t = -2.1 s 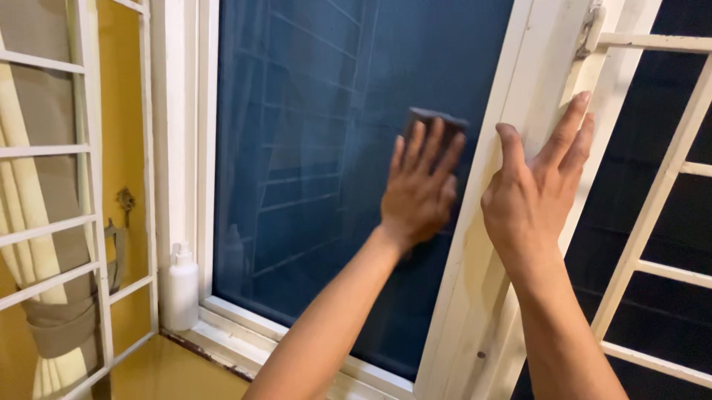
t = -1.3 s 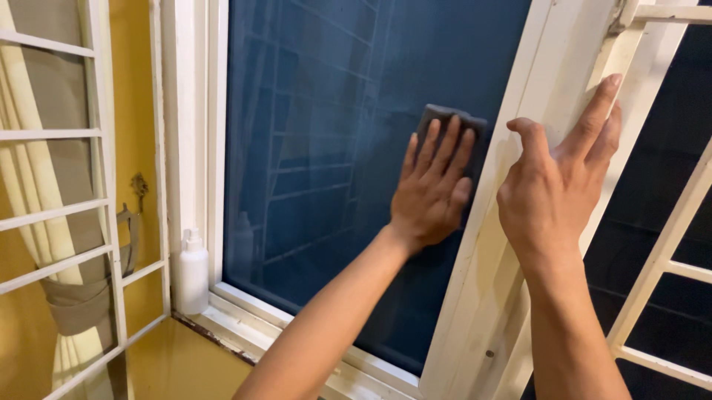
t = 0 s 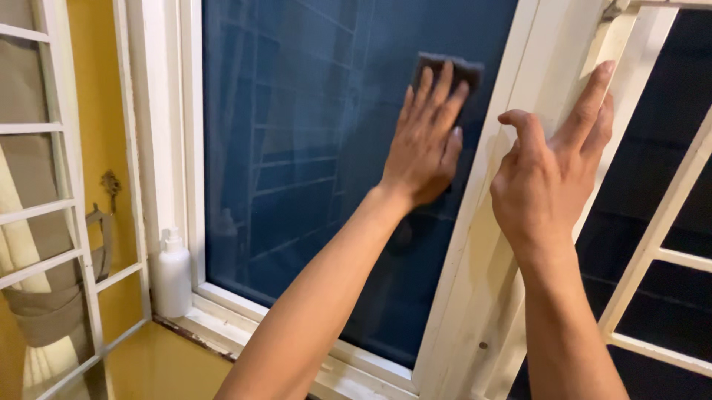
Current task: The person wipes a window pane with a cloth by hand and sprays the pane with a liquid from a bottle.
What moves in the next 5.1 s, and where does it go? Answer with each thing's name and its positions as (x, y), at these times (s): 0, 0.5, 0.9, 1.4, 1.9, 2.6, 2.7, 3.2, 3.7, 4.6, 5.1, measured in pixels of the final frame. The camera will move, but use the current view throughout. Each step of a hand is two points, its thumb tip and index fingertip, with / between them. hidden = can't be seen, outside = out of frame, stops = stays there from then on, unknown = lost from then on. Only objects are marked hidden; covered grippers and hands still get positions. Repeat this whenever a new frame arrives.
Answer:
grey folded cloth: (445, 82) (470, 33) (449, 122) (451, 76) (400, 30) (390, 29) (357, 44) (427, 47) (368, 109) (363, 129) (293, 91)
left hand: (456, 131)/(462, 77) (482, 88)/(493, 35) (456, 170)/(473, 125) (453, 137)/(477, 87) (409, 87)/(426, 33) (396, 83)/(416, 29) (374, 86)/(383, 34) (431, 102)/(454, 47) (379, 153)/(392, 106) (378, 174)/(385, 127) (313, 123)/(308, 79)
right hand: (530, 149)/(511, 137) (519, 144)/(504, 135) (524, 149)/(509, 138) (525, 148)/(507, 140) (523, 148)/(506, 140) (522, 146)/(503, 136) (520, 147)/(504, 139) (521, 149)/(502, 139) (523, 149)/(505, 141) (451, 139)/(438, 119) (420, 126)/(427, 89)

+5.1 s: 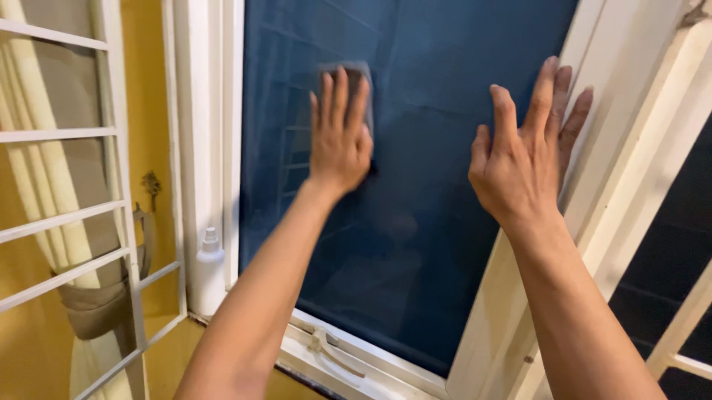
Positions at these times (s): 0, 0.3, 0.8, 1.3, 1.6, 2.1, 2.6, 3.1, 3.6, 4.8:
grey folded cloth: (346, 91) (451, 100) (337, 60) (400, 20) (333, 54) (440, 65) (439, 117) (301, 48) (349, 69) (369, 131)
left hand: (363, 125)/(363, 79) (459, 154)/(481, 104) (357, 95)/(355, 47) (412, 72)/(426, 17) (354, 88)/(351, 39) (441, 118)/(465, 72) (444, 173)/(465, 130) (326, 82)/(316, 36) (372, 107)/(368, 59) (387, 177)/(393, 135)
right hand: (482, 129)/(494, 89) (481, 127)/(495, 85) (476, 132)/(491, 92) (474, 135)/(487, 93) (471, 136)/(487, 94) (483, 130)/(507, 85) (482, 125)/(508, 85) (476, 128)/(500, 86) (475, 127)/(497, 89) (407, 130)/(416, 83)

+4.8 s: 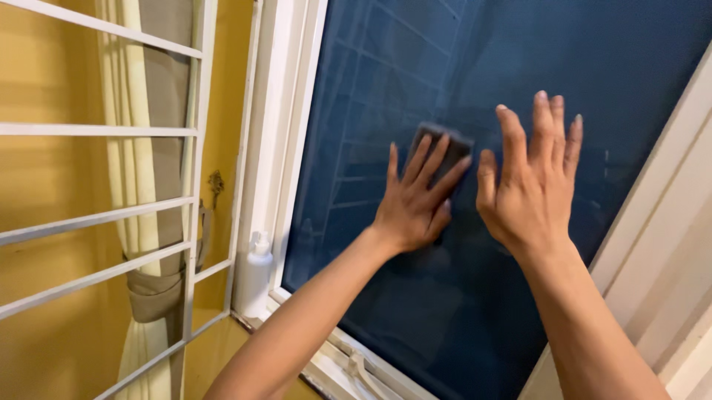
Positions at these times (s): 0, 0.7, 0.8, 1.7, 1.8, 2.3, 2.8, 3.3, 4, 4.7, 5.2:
grey folded cloth: (439, 151) (441, 130) (461, 93) (410, 42) (411, 62) (403, 66) (371, 154) (392, 32) (371, 35) (351, 39) (320, 106)
left hand: (452, 200)/(467, 158) (447, 185)/(463, 133) (462, 151)/(483, 98) (427, 85)/(431, 35) (430, 110)/(435, 61) (426, 115)/(425, 63) (392, 199)/(394, 153) (409, 86)/(413, 36) (389, 81)/(394, 35) (369, 74)/(372, 31) (335, 141)/(336, 103)
right hand: (487, 155)/(504, 106) (491, 161)/(505, 113) (490, 161)/(504, 113) (483, 162)/(496, 118) (483, 163)/(495, 119) (481, 162)/(496, 119) (481, 163)/(495, 120) (477, 164)/(491, 122) (476, 164)/(490, 121) (476, 163)/(493, 123) (478, 164)/(494, 126)

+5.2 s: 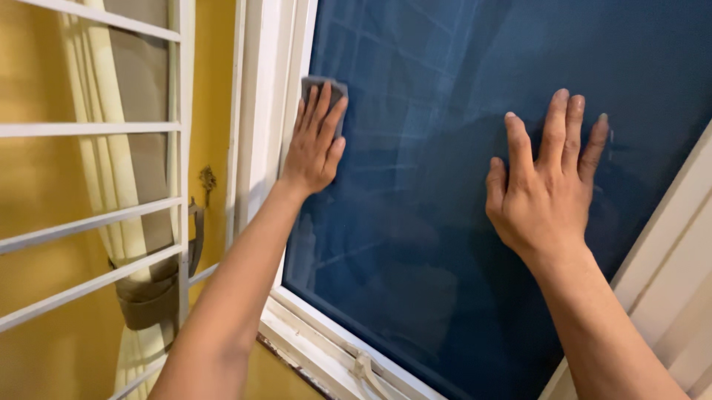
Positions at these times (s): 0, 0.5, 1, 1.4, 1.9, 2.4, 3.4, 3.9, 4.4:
grey folded cloth: (324, 101) (329, 47) (331, 26) (324, 96) (392, 64) (332, 36) (400, 36) (417, 46) (321, 121)
left hand: (340, 138)/(341, 98) (353, 81)/(351, 39) (359, 62)/(350, 18) (349, 125)/(338, 85) (411, 103)/(397, 53) (366, 62)/(339, 20) (429, 74)/(417, 23) (422, 96)/(437, 49) (337, 152)/(333, 114)
right hand: (497, 161)/(515, 119) (495, 165)/(512, 120) (493, 162)/(511, 117) (492, 165)/(510, 120) (494, 165)/(512, 120) (491, 164)/(510, 119) (498, 162)/(518, 116) (518, 156)/(539, 115) (510, 158)/(528, 119)

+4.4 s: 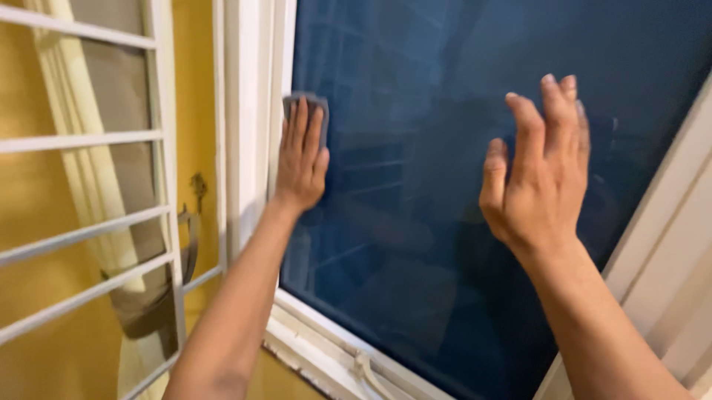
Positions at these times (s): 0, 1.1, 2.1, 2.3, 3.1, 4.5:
grey folded cloth: (305, 117) (306, 176) (326, 246) (324, 235) (328, 185) (329, 160)
left hand: (323, 148)/(316, 109) (331, 198)/(312, 165) (360, 255)/(324, 231) (363, 246)/(328, 220) (363, 191)/(328, 165) (352, 193)/(342, 154)
right hand: (501, 145)/(517, 102) (489, 155)/(505, 112) (408, 232)/(397, 191) (402, 251)/(387, 210) (404, 248)/(389, 209) (404, 250)/(395, 208)

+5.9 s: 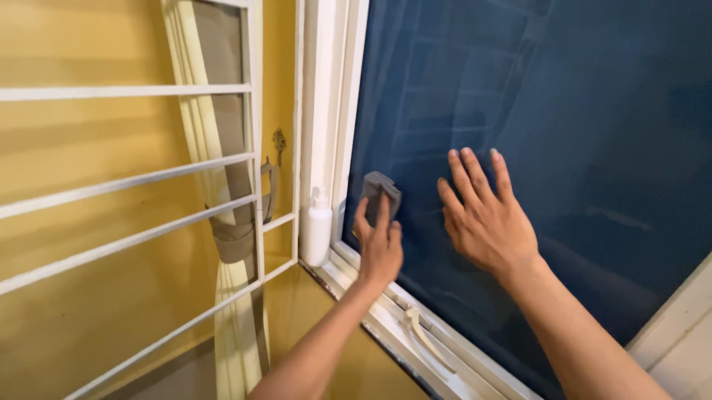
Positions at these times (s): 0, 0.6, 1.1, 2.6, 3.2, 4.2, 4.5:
grey folded cloth: (378, 200) (361, 209) (395, 243) (370, 195) (389, 257) (469, 162) (506, 219)
white spray bottle: (317, 230) (317, 230) (317, 230) (302, 226) (303, 233) (360, 245) (409, 257)
left hand: (396, 224)/(384, 193) (396, 221)/(364, 199) (398, 258)/(395, 226) (312, 236)/(286, 206) (309, 234)/(293, 205) (376, 240)/(368, 224) (419, 249)/(417, 230)
right hand: (446, 209)/(445, 174) (450, 208)/(450, 173) (436, 236)/(431, 200) (381, 237)/(363, 204) (390, 291)/(390, 272) (457, 205)/(450, 162) (477, 241)/(490, 202)

